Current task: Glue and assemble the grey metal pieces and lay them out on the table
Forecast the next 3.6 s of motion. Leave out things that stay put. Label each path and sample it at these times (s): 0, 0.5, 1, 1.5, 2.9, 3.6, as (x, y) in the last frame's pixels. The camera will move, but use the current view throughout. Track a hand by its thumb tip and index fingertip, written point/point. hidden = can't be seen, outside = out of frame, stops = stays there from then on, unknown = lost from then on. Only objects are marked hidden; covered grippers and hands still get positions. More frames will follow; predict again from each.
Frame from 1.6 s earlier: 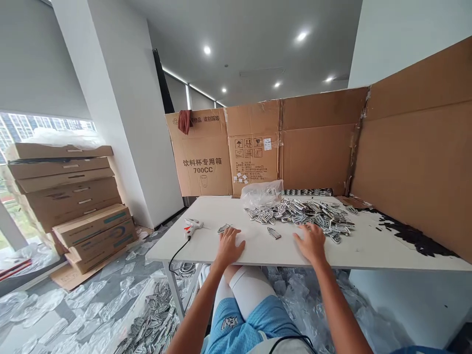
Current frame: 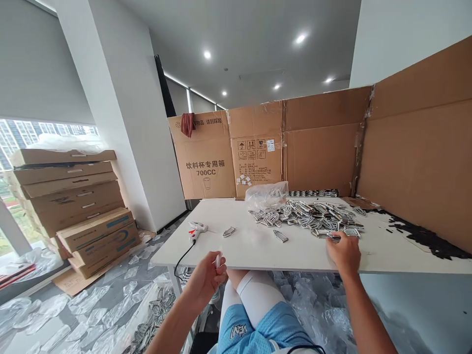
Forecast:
grey arched metal piece: (334, 237) (342, 235) (303, 228) (261, 243) (244, 284) (267, 287)
left hand: (224, 252)/(218, 259) (223, 253)/(217, 264) (230, 255)/(224, 264) (240, 257)/(236, 274) (244, 263)/(242, 268) (238, 260)/(234, 267)
right hand: (331, 237)/(333, 235) (339, 233)/(336, 231) (313, 222)/(310, 220) (272, 236)/(265, 236) (245, 263)/(239, 258) (244, 247)/(240, 259)

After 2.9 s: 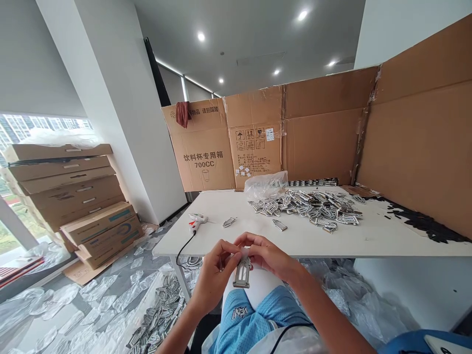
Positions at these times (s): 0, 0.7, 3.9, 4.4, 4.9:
grey arched metal piece: (242, 272) (265, 275) (276, 264) (275, 266) (276, 268)
right hand: (242, 252)/(236, 248) (241, 237)/(238, 249) (252, 243)/(259, 246) stops

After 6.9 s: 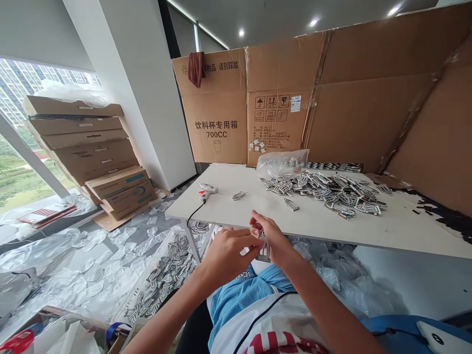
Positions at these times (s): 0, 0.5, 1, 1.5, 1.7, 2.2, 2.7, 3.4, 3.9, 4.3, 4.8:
grey arched metal piece: (263, 249) (264, 244) (264, 239) (240, 215) (230, 213) (225, 212) (222, 211) (216, 208) stops
grey arched metal piece: hidden hidden hidden hidden hidden hidden (338, 210) (304, 212) (266, 214) (246, 225) (248, 227)
left hand: (258, 244)/(265, 249) (260, 248)/(265, 254) (261, 247)/(260, 242) (238, 219)/(232, 232) (228, 216)/(221, 228) (228, 212)/(217, 226) (227, 215)/(219, 218) (222, 210)/(221, 208) (228, 212)/(228, 208) (238, 221)/(238, 218) (245, 224)/(238, 221)
right hand: (252, 208)/(253, 225) (255, 206)/(254, 222) (258, 206)/(259, 220) (268, 203)/(271, 208) (296, 201)/(297, 205) (335, 212)/(340, 207) (340, 212)/(343, 210) unknown

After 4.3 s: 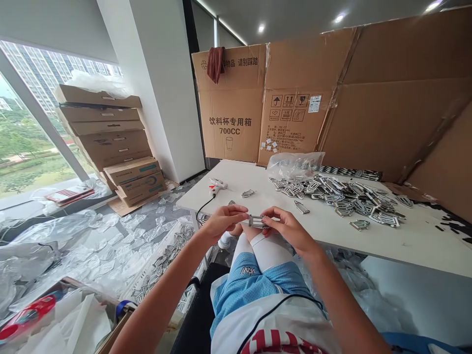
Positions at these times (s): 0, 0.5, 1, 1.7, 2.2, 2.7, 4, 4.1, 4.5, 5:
grey arched metal piece: (248, 194) (248, 194) (248, 194) (248, 194) (248, 194) (248, 194) (248, 194) (248, 194) (238, 186) hidden
grey arched metal piece: (257, 221) (259, 223) (257, 224) (252, 220) (247, 218) (248, 219) (249, 208) stops
left hand: (251, 216)/(249, 214) (257, 220)/(250, 216) (256, 220)/(254, 220) (251, 216)/(248, 216) (254, 218)/(245, 220) (251, 214)/(243, 216) (252, 207)/(250, 208) (247, 195)/(246, 194) (238, 190)/(237, 186) (148, 200)/(143, 195)
right hand: (262, 217)/(263, 219) (261, 216)/(258, 217) (259, 216)/(254, 217) (255, 214)/(249, 212) (255, 214)/(248, 213) (246, 222)/(247, 224) (296, 202)/(294, 207) (299, 201)/(296, 206) (301, 205)/(299, 208) (313, 207)/(311, 208)

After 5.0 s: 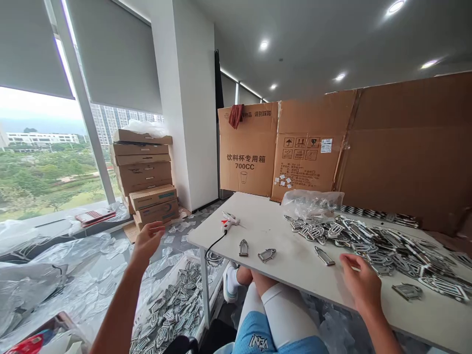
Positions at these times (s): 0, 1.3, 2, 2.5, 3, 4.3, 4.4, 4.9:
grey arched metal piece: (407, 292) hidden (366, 261) (353, 261) (359, 264) (311, 277) (311, 275) (305, 276)
left hand: (167, 230)/(163, 225) (236, 260)/(237, 238) (244, 249)/(240, 243) (261, 270)/(254, 256) (270, 272)/(268, 266) (271, 266)/(265, 265) (267, 263)/(263, 265) (268, 272)/(265, 282)

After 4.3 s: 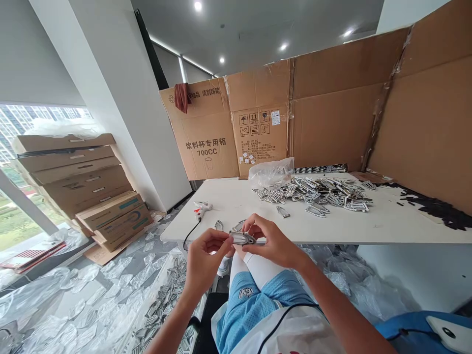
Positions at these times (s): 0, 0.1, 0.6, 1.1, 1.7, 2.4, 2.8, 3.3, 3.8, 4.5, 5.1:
grey arched metal piece: (242, 238) (242, 237) (240, 238) (239, 240) (250, 232) (245, 221) stops
grey arched metal piece: (316, 210) (316, 210) (316, 210) (316, 210) (316, 210) (316, 210) (319, 205) (324, 198) (312, 195) (267, 217) (255, 246)
left hand: (234, 239)/(230, 241) (231, 238)/(228, 241) (232, 245)/(231, 254) (238, 245)/(241, 246) (242, 244)/(251, 237) (244, 225)/(245, 225) (263, 215)/(265, 213) (261, 204)/(266, 207) (247, 201)/(247, 200) (244, 228)/(244, 224) (250, 242)/(251, 244)
right hand: (241, 250)/(245, 235) (241, 248)/(246, 235) (240, 249)/(244, 238) (237, 249)/(243, 241) (248, 245)/(252, 231) (324, 209)/(326, 208) unknown

